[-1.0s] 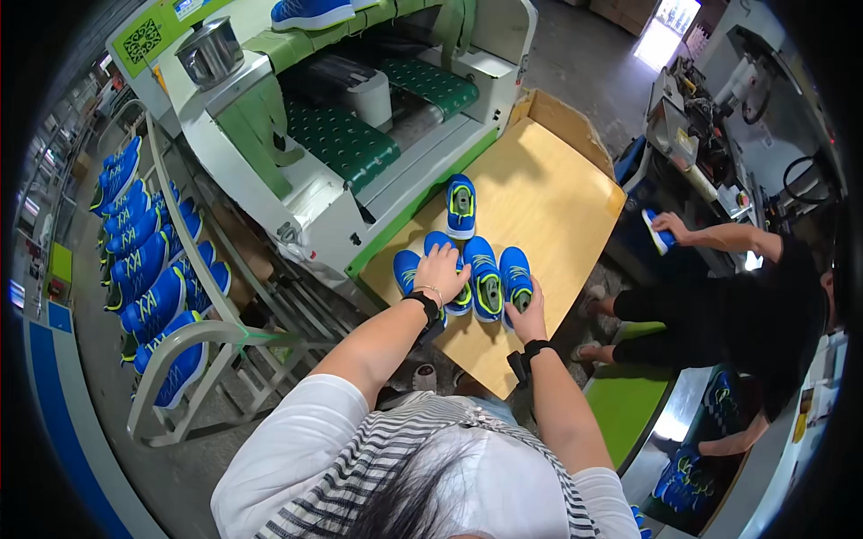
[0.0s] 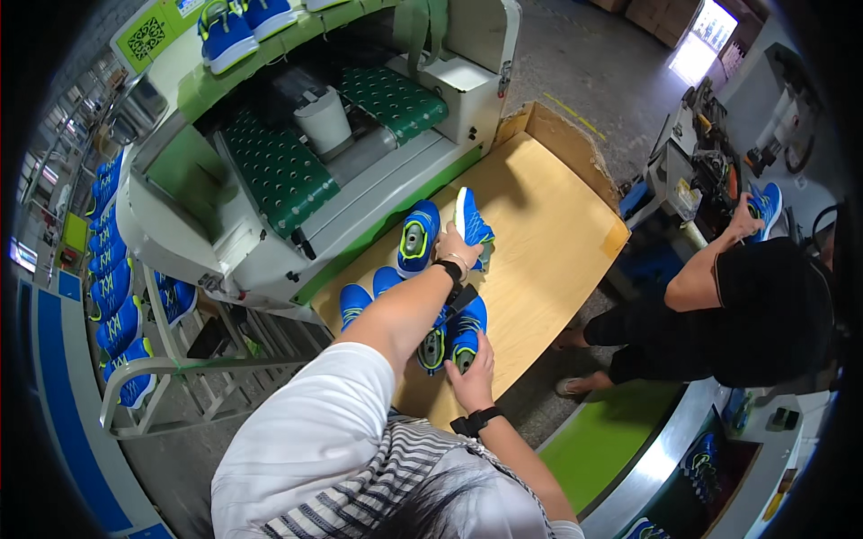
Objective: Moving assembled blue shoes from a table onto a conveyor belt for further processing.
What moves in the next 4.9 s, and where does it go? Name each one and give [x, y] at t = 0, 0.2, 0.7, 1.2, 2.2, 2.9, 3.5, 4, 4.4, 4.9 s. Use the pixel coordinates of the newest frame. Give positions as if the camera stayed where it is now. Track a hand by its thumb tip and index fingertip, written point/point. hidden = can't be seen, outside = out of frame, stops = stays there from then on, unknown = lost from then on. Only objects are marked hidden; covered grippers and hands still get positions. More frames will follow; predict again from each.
blue sneaker with lime trim: [467, 334] [469, 328] [389, 93] [311, 109] [311, 109] [311, 109] [311, 109] [311, 109] [311, 109] hidden
blue sneaker with lime trim: [472, 225] [467, 215] [278, 192] [254, 176] stops
blue sneaker with lime trim: hidden hidden hidden hidden [457, 238] [457, 238] [449, 255] [460, 251] stops
left hand: [480, 248]/[453, 221] [457, 222]/[471, 222] [278, 201]/[310, 195] [405, 309]/[392, 280] [420, 318]/[408, 293] [413, 323]/[401, 298] [420, 319]/[406, 295] [424, 313]/[413, 298] stops
right hand: [448, 364]/[480, 333] [454, 364]/[486, 334] [436, 128]/[458, 90] [471, 295]/[481, 268] [486, 383]/[499, 357] [482, 274]/[503, 250] [475, 267]/[494, 245] [456, 388]/[470, 358] [446, 402]/[472, 361] [445, 399]/[477, 360]

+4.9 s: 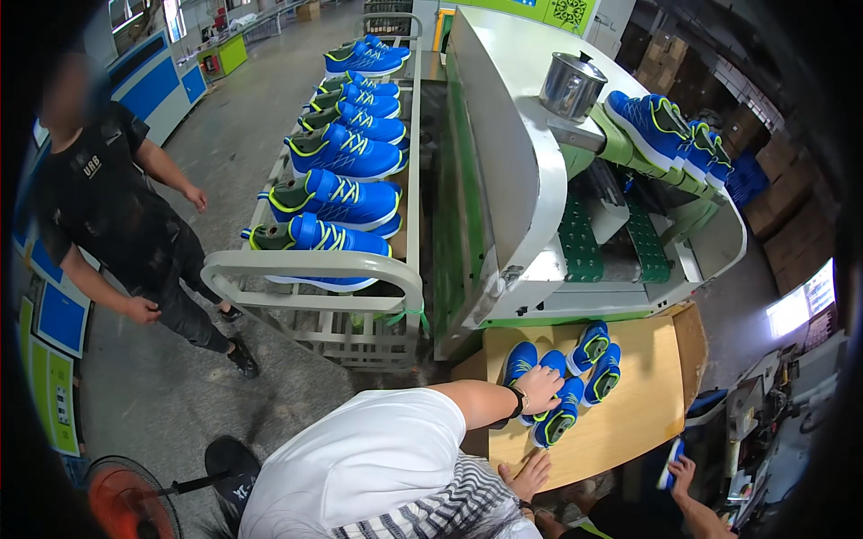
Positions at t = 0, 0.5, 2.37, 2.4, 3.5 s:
blue sneaker with lime trim: [604, 373] [604, 373] [613, 254] stops
blue sneaker with lime trim: hidden [635, 412] [687, 280] [689, 266] [651, 229]
left hand: [558, 402]/[557, 386] [556, 402]/[556, 385] [554, 271]/[581, 284] [564, 280]/[582, 291] [532, 407]/[542, 371]
right hand: [498, 467]/[541, 453] [495, 468]/[537, 453] [672, 311]/[698, 299] [672, 297]/[696, 283] [548, 408]/[563, 389]

